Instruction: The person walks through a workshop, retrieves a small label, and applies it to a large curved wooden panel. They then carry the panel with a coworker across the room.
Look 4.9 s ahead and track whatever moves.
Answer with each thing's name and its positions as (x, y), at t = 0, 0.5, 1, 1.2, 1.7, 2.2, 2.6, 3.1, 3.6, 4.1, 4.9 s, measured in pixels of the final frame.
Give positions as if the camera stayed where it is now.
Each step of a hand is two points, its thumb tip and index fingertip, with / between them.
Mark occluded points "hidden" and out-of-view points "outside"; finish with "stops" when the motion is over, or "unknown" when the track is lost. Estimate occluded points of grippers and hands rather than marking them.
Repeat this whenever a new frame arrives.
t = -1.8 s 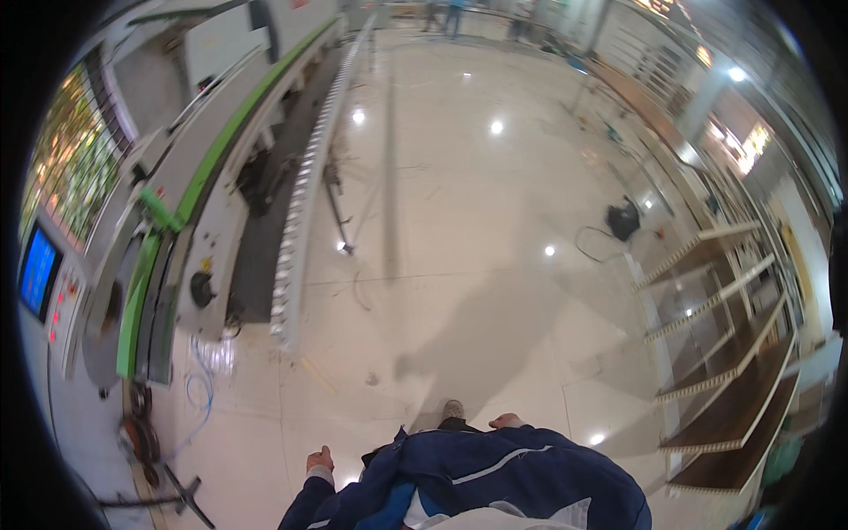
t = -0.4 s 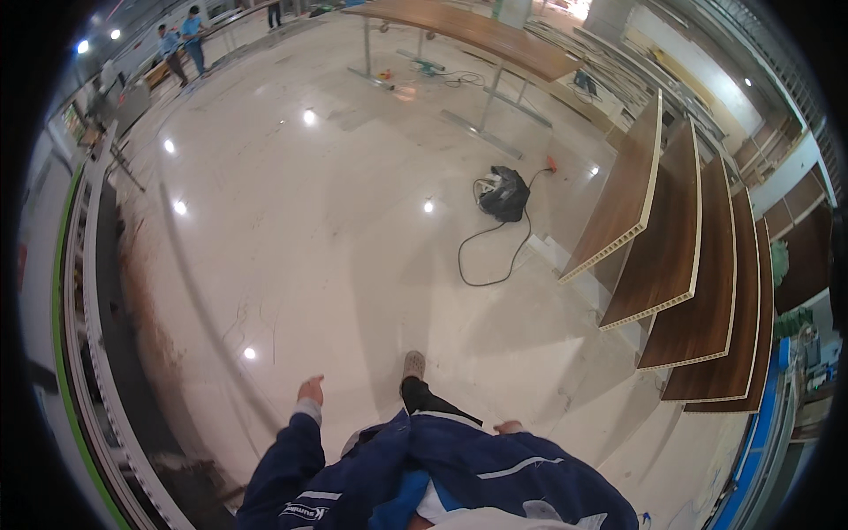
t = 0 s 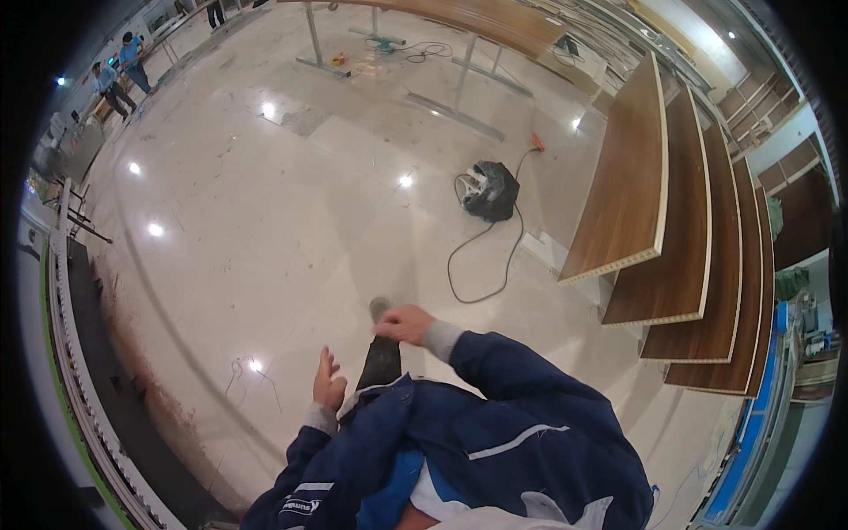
left hand: (339, 379)/(324, 350) (396, 165)/(400, 139) (437, 68)/(438, 66) (445, 44)/(447, 50) (464, 20)/(455, 14) (477, 21)/(466, 11) (474, 22)/(465, 11) (473, 22)/(465, 11) (481, 20)/(467, 13) (483, 18)/(474, 14) (347, 33)/(337, 41)
right hand: (379, 330)/(389, 330) (400, 142)/(398, 151) (440, 74)/(436, 79) (468, 82)/(468, 87) (497, 39)/(508, 40) (528, 31)/(540, 31) unknown

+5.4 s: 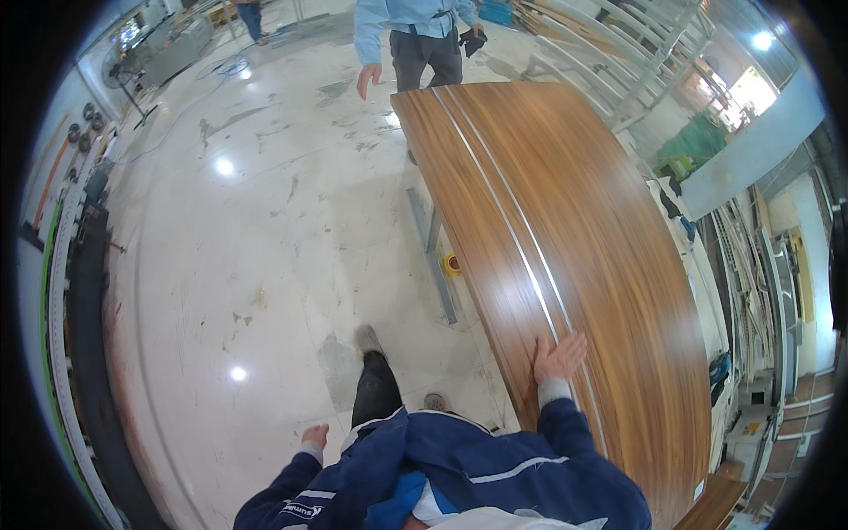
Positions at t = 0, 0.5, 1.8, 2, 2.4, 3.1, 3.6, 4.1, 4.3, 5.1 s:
left hand: (329, 430)/(324, 429) (272, 264)/(266, 269) (442, 114)/(444, 127) (440, 118)/(443, 128) (452, 111)/(453, 122) (451, 117)/(446, 130) (414, 112)/(410, 119) (402, 55)/(397, 58) (416, 38)/(412, 41) (423, 27)/(418, 32)
right hand: (544, 339)/(578, 334) (465, 168)/(499, 167) (443, 145)/(464, 151) (442, 146)/(462, 149) (439, 143)/(460, 148) (516, 212)/(527, 238) (503, 191)/(501, 210) (445, 106)/(449, 114) (460, 113)/(464, 117) (490, 42)/(494, 47)

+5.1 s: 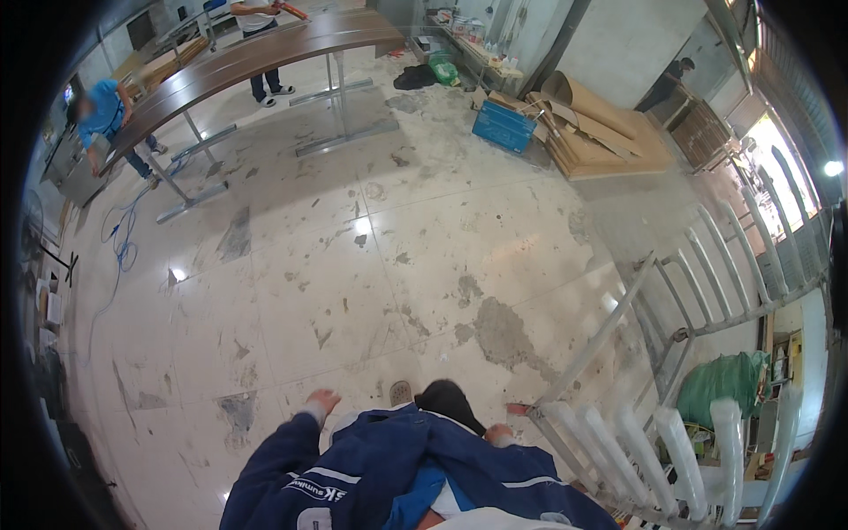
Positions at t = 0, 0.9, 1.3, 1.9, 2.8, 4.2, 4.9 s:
small gold label sticker: hidden hidden hidden hidden hidden (544, 41) (552, 78)
left hand: (339, 400)/(331, 395) (388, 203)/(380, 208) (431, 87)/(428, 94) (479, 42)/(477, 46) (487, 48)/(485, 49) (543, 37)/(547, 41) (555, 78)/(554, 82)
right hand: (482, 430)/(488, 431) (506, 142)/(512, 151) (501, 168)/(506, 177) (504, 78)/(504, 83) (503, 75)/(502, 79) (544, 41)/(542, 43) (553, 77)/(551, 79)

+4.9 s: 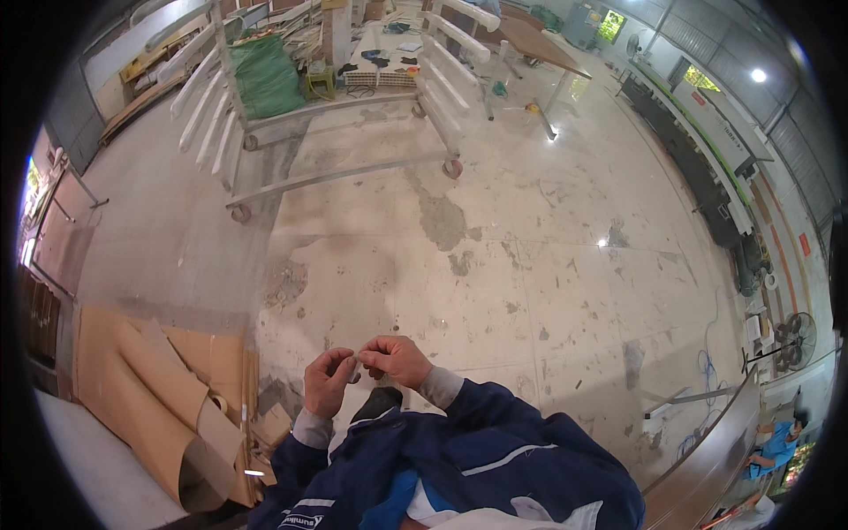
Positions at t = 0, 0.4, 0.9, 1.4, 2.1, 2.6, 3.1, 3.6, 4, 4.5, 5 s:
small gold label sticker: (356, 360) (421, 259) (523, 169) (544, 118) hidden hidden (545, 55) (536, 46) (537, 46) hidden hidden
left hand: (351, 359)/(351, 355) (415, 254)/(417, 259) (521, 163)/(522, 167) (542, 113)/(544, 117) (552, 75)/(553, 78) (548, 62)/(547, 64) (545, 52)/(543, 53) (536, 44)/(536, 46) stops
right hand: (363, 354)/(361, 359) (428, 254)/(422, 261) (528, 170)/(521, 171) (548, 117)/(543, 118) (557, 77)/(553, 78) (550, 63)/(548, 65) (546, 56)/(544, 57) (537, 46)/(535, 47) stops

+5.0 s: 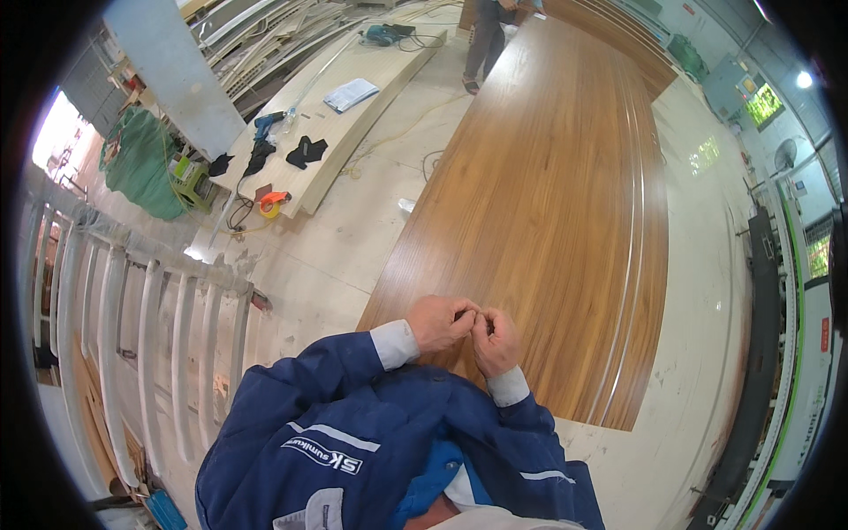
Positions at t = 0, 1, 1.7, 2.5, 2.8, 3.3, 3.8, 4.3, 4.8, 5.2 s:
left hand: (473, 315)/(472, 313) (481, 291)/(486, 295) (482, 299)/(486, 300) (479, 295)/(485, 289) (485, 296)/(488, 291) (487, 290)/(492, 289) (480, 295)/(483, 290) (482, 298)/(480, 292) stops
right hand: (477, 318)/(480, 317) (487, 299)/(491, 298) (492, 303)/(495, 303) (496, 297)/(496, 292) (498, 296)/(498, 292) (497, 298)/(495, 291) (494, 297)/(488, 294) (489, 301)/(484, 300) (494, 299)/(489, 296) (495, 297)/(492, 295)

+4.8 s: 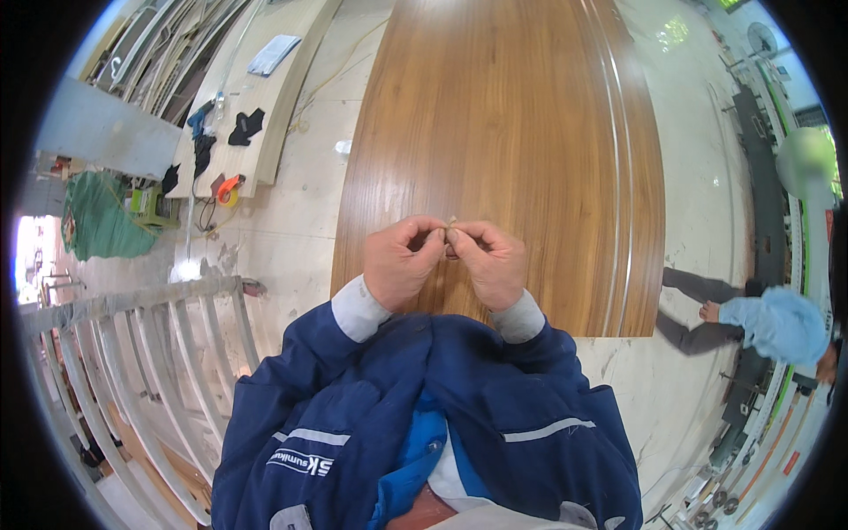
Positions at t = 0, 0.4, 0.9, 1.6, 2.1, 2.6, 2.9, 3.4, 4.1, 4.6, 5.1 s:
small gold label sticker: (449, 235) (451, 229) (450, 231) (447, 236) (446, 240) (446, 241) (443, 241) (461, 222) (452, 228) (447, 234) (408, 211)
left hand: (440, 232)/(445, 230) (447, 235)/(444, 227) (441, 229)/(445, 225) (439, 236)/(445, 226) (438, 238)/(444, 229) (439, 241)/(444, 233) (432, 234)/(440, 232) (400, 216)/(409, 214) (412, 256)/(405, 242) (419, 248)/(417, 243) (380, 223)/(391, 219)
right hand: (456, 233)/(450, 230) (458, 230)/(455, 228) (455, 233)/(451, 226) (453, 238)/(449, 234) (453, 240)/(446, 233) (453, 240)/(448, 235) (452, 240)/(446, 235) (487, 230)/(479, 221) (484, 228)/(472, 223) (482, 235)/(468, 231) (470, 240)/(465, 242)

